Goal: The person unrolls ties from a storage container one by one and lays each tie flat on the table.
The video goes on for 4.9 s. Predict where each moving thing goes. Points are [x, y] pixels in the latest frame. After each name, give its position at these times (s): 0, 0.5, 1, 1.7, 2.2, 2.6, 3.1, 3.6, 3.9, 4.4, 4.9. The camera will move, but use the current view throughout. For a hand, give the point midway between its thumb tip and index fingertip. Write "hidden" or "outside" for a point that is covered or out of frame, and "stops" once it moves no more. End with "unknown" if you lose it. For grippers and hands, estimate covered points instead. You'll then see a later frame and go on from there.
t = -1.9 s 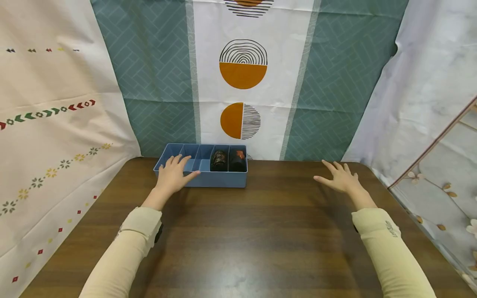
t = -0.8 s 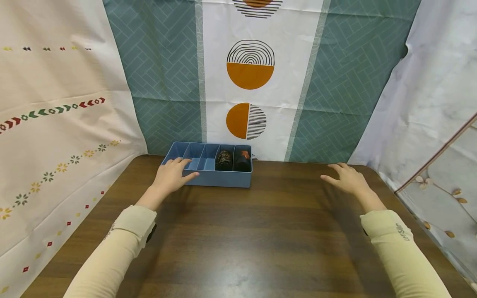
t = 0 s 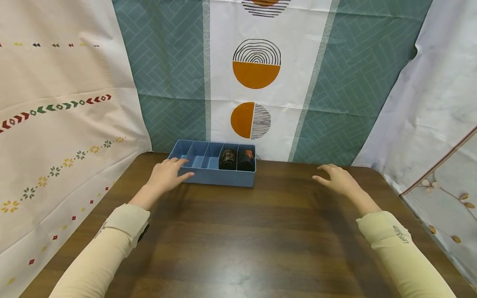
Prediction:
left hand: [187, 168] [184, 172] [186, 171] [194, 160] [200, 157] [204, 161] stops
right hand: [314, 173] [296, 181] [275, 189] [251, 198] [238, 203] [229, 200] [225, 185] [224, 174] [223, 169] [217, 163] [220, 161]

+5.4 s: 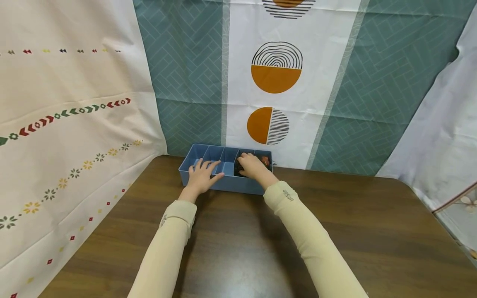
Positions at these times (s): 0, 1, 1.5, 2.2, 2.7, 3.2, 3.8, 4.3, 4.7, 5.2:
dark floral patterned tie: [239, 167] [239, 167] [239, 167] [240, 167] [243, 162] [246, 162] [254, 168] [263, 174] [268, 180] [276, 188]
right hand: [236, 167] [236, 166] [237, 169] [237, 164] [240, 160] [244, 161] [253, 166] [264, 172] [270, 179] [278, 186]

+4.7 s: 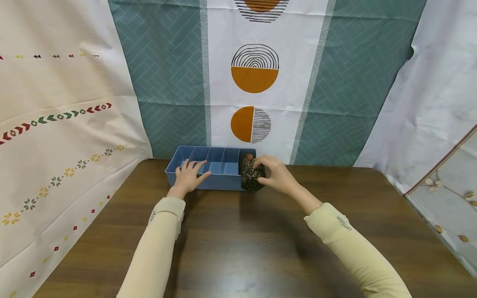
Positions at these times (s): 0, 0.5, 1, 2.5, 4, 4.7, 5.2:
dark floral patterned tie: [252, 175] [260, 182] [263, 191] [262, 208] [259, 211] [260, 213] [263, 213]
left hand: [206, 167] [204, 166] [220, 174] [257, 200] [248, 207] [241, 213] [251, 217]
right hand: [253, 174] [261, 180] [264, 190] [262, 205] [265, 207] [266, 208] [268, 209]

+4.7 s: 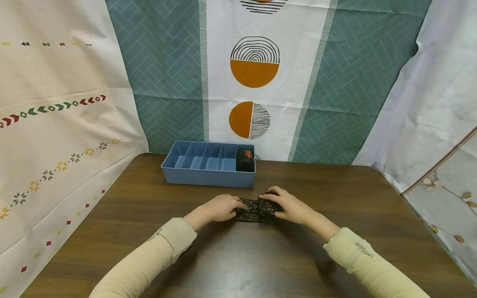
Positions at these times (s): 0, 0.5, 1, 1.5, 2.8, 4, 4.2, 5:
left hand: [239, 210] [248, 215] [250, 216] [251, 215] [245, 215] [239, 215] stops
right hand: [264, 206] [266, 207] [269, 209] [270, 210] [277, 209] [279, 210] [282, 211] [283, 211]

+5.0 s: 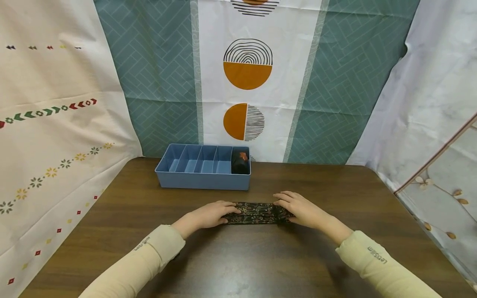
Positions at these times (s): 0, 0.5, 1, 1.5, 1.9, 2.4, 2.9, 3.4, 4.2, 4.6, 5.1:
dark floral patterned tie: [255, 214] [254, 213] [252, 214] [252, 214] [254, 214] [265, 216] [271, 217] stops
left hand: [232, 217] [228, 218] [225, 218] [224, 218] [236, 217] [261, 216] [270, 218] stops
right hand: [279, 212] [279, 213] [278, 211] [281, 212] [282, 212] [284, 213] [288, 213] [291, 213] [297, 212] stops

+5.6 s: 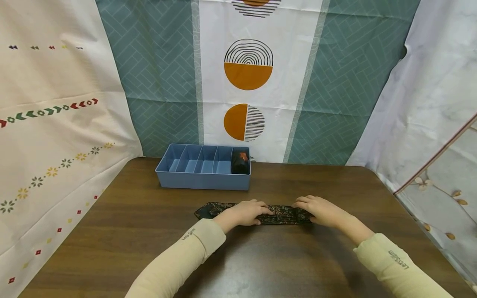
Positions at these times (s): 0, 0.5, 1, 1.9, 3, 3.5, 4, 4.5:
dark floral patterned tie: [268, 217] [265, 217] [263, 217] [262, 216] [259, 215] [267, 216] [251, 213] [250, 213]
left hand: [265, 219] [262, 219] [258, 220] [253, 219] [249, 218] [265, 211] [282, 223] [282, 221]
right hand: [300, 213] [301, 213] [301, 214] [304, 214] [308, 215] stops

